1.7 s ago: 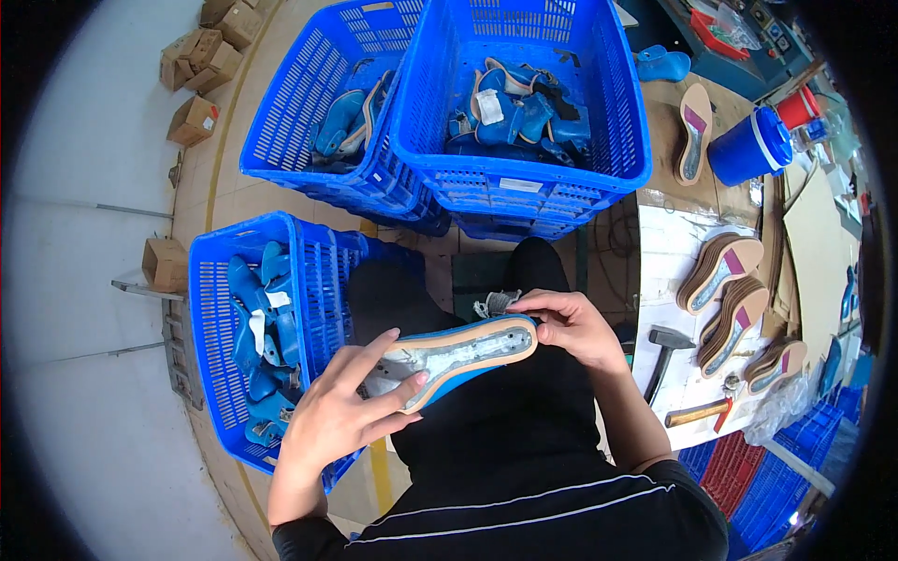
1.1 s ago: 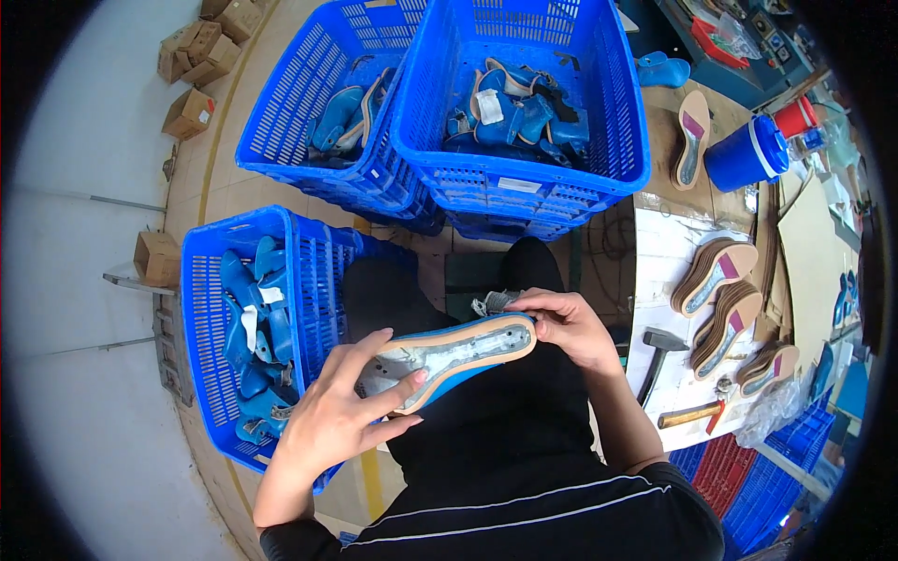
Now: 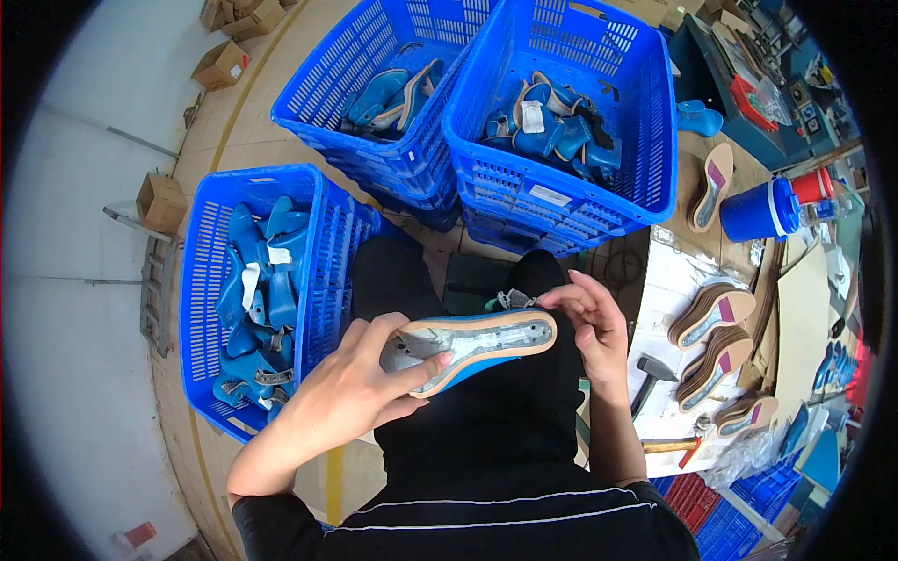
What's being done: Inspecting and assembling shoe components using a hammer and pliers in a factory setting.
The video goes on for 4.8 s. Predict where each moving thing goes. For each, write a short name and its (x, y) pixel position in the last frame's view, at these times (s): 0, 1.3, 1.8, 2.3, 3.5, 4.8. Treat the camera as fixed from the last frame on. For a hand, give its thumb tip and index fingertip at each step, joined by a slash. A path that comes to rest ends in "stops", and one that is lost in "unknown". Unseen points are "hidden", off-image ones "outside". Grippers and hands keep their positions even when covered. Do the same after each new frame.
blue shoe last: (470, 365) (483, 370) (481, 361) (485, 360) (485, 354) (458, 350)
black hammer: (650, 380) (650, 380) (647, 382) (644, 386) (592, 366) (614, 345)
left hand: (416, 400)/(452, 367) (475, 440)/(454, 387) (464, 411)/(484, 377) (448, 401)/(481, 373) (458, 394)/(484, 364) (415, 330)/(410, 285)
right hand: (578, 337)/(562, 274) (522, 319)/(507, 294) (649, 374)/(663, 376) (642, 383)/(638, 387) (596, 390)/(605, 379) (605, 377)/(603, 375)

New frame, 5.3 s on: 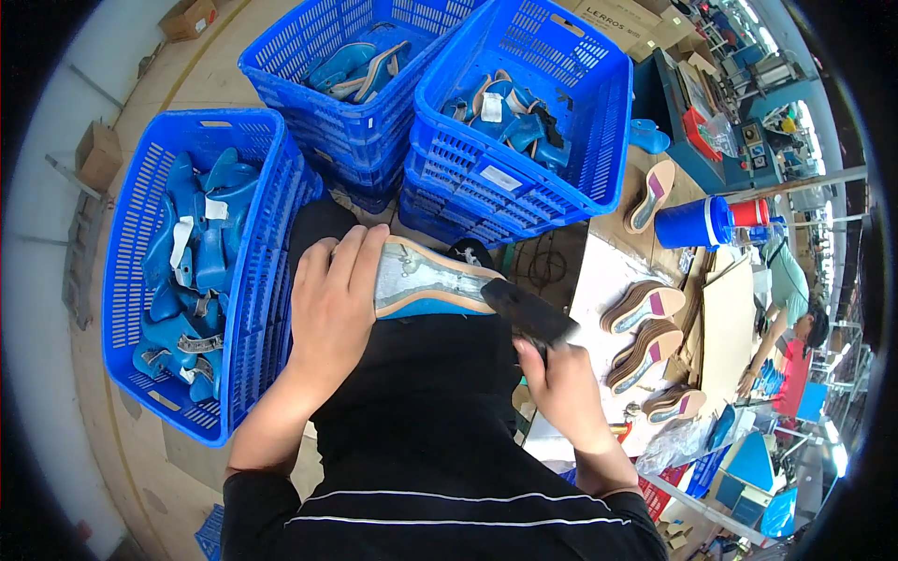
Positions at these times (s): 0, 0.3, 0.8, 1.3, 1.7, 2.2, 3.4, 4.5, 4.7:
blue shoe last: (421, 300) (421, 300) (417, 307) (412, 306) (411, 303) (434, 289) (439, 289) (430, 315) (428, 318)
tan insole with gray center: (421, 278) (422, 280) (408, 283) (404, 282) (418, 282) (525, 192) (618, 282) stops
black hammer: (535, 323) (556, 341) (587, 362) (576, 366) stops
tan insole with gray center: (647, 360) (647, 360) (647, 360) (647, 360) (647, 360) (647, 360) (655, 346) (428, 294) (425, 296)
left hand: (370, 274)/(379, 227) (370, 279)/(377, 232) (365, 310)/(346, 229) (368, 341)/(344, 245) (363, 326)/(367, 271) (393, 268)/(344, 200) (414, 289)/(389, 246) (392, 351)/(411, 289) (387, 350)/(408, 292)
right hand: (528, 357)/(542, 351) (543, 360)/(536, 376) (572, 364)/(572, 380) (583, 346)/(598, 353) (455, 321)/(462, 264) (576, 262)/(552, 251) (642, 322)/(651, 320) (476, 323)/(495, 249) (484, 322)/(499, 261)

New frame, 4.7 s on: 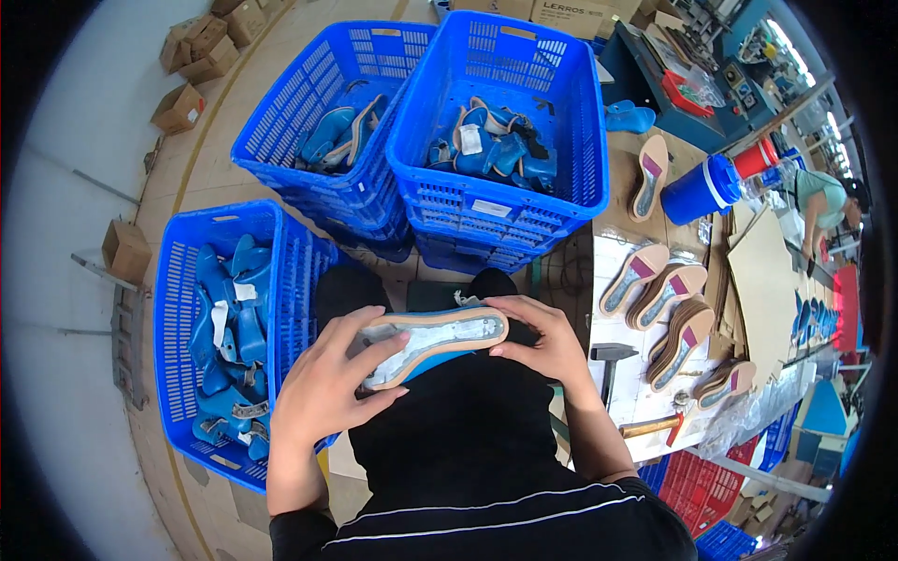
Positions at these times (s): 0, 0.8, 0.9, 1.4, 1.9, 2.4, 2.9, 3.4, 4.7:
blue shoe last: (432, 359) (429, 357) (428, 356) (426, 359) (425, 359) (428, 360) (425, 362) (435, 369) (459, 368)
tan insole with gray center: (425, 341) (426, 338) (424, 337) (424, 340) (421, 340) (422, 342) (421, 344) (426, 352) (450, 348)
left hand: (400, 393)/(405, 341) (396, 394)/(402, 355) (396, 394)/(402, 356) (391, 395)/(403, 356) (383, 399)/(398, 359) (384, 403)/(406, 357) (389, 406)/(404, 363) (414, 425)/(410, 374) (435, 409)/(456, 366)
right hand: (490, 353)/(490, 294) (507, 317)/(485, 295) (504, 318)/(484, 296) (501, 320)/(481, 298) (500, 323)/(481, 303) (502, 321)/(479, 299) (510, 318)/(486, 287) (479, 319)/(463, 310) (592, 367)/(611, 364)

